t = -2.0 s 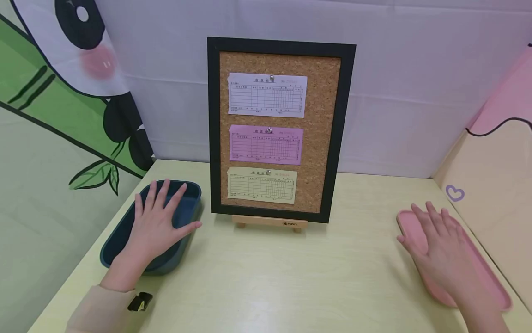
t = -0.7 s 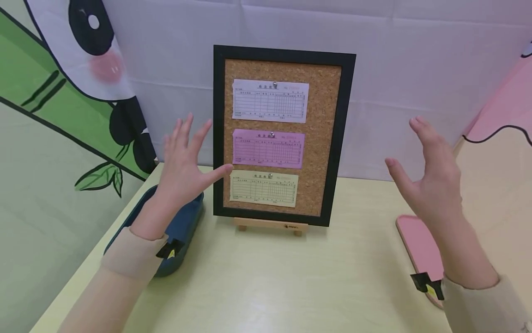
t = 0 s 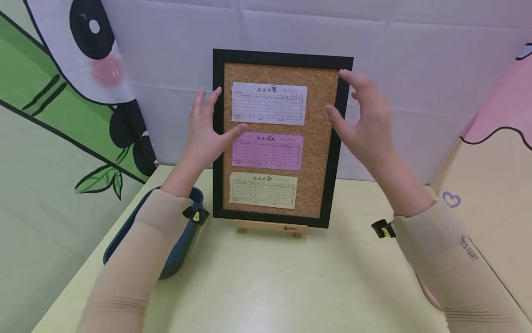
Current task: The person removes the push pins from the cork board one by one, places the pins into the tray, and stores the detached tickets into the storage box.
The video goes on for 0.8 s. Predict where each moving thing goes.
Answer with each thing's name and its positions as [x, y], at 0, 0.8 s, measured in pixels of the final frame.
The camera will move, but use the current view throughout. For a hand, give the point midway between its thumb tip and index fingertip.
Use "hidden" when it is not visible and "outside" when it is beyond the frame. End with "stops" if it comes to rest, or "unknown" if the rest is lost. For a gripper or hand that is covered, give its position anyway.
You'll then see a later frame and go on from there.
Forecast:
left hand: [227, 108] [235, 94]
right hand: [326, 91] [278, 80]

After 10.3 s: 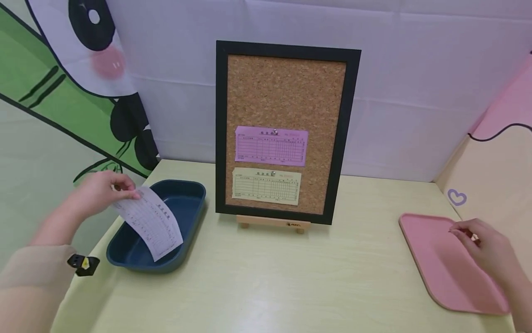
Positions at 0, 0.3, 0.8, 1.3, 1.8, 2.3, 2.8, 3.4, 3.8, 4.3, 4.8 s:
white paper ticket: [152, 221] [157, 228] [166, 234] [167, 237] stops
small metal push pin: [450, 231] [448, 236] [441, 244] [439, 251] stops
left hand: [131, 196] [143, 202] [158, 206] [168, 209] [174, 207] [174, 208] [174, 195] [178, 178] [183, 168] [188, 163] [200, 161]
right hand: [442, 229] [441, 234] [434, 242] [432, 249] [432, 248] [432, 249] [436, 243] [444, 224] [441, 212] [436, 198] [416, 192]

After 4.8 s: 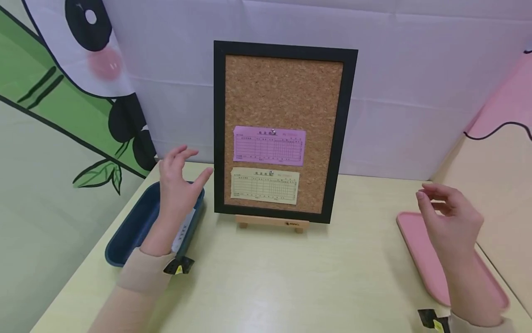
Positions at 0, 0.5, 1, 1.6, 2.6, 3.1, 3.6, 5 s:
left hand: [198, 161] [216, 162] [230, 159] [230, 147] [237, 139] stops
right hand: [413, 190] [378, 184] [344, 170] [303, 160] [271, 133] [267, 131] stops

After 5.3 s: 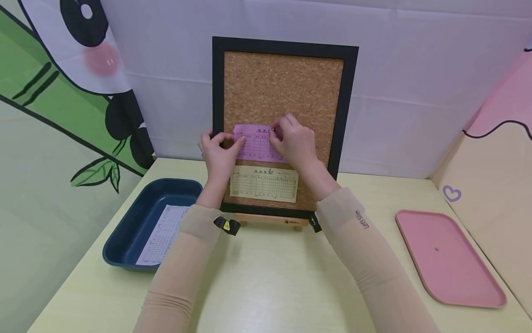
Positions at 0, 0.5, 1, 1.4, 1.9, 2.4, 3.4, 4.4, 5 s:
pink paper ticket: [268, 145] [268, 145] [267, 145] [267, 145] [267, 145] [267, 145] [268, 145] [260, 144] [256, 148]
small metal push pin: [273, 130] [273, 129] [272, 130] [272, 130] [272, 129] [273, 129] [274, 129] [313, 129] [363, 141]
left hand: [233, 139] [232, 139] [233, 139] [233, 140] [233, 139] [233, 139] [233, 140] [222, 139] [219, 142]
right hand: [266, 129] [266, 130] [266, 130] [267, 129] [267, 129] [266, 129] [268, 129] [310, 129] [357, 142]

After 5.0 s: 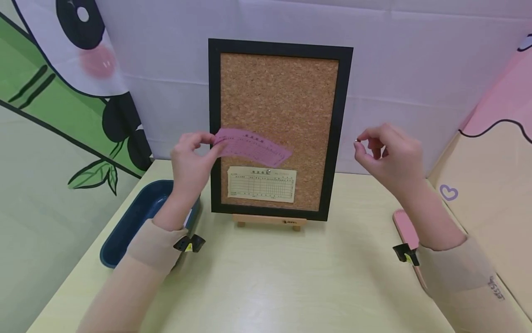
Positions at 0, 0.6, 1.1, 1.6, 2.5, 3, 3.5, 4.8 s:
pink paper ticket: [252, 148] [236, 150] [206, 168] [180, 181] [150, 207] [151, 215] [158, 226] [164, 237]
small metal push pin: [357, 141] [416, 162] [449, 186] [458, 204] [447, 224] [443, 235] [438, 240] [428, 241]
left hand: [216, 143] [193, 144] [157, 158] [132, 169] [119, 187] [132, 193] [148, 202] [174, 201]
right hand: [352, 141] [414, 163] [442, 187] [451, 206] [442, 229] [436, 235] [429, 242] [419, 241]

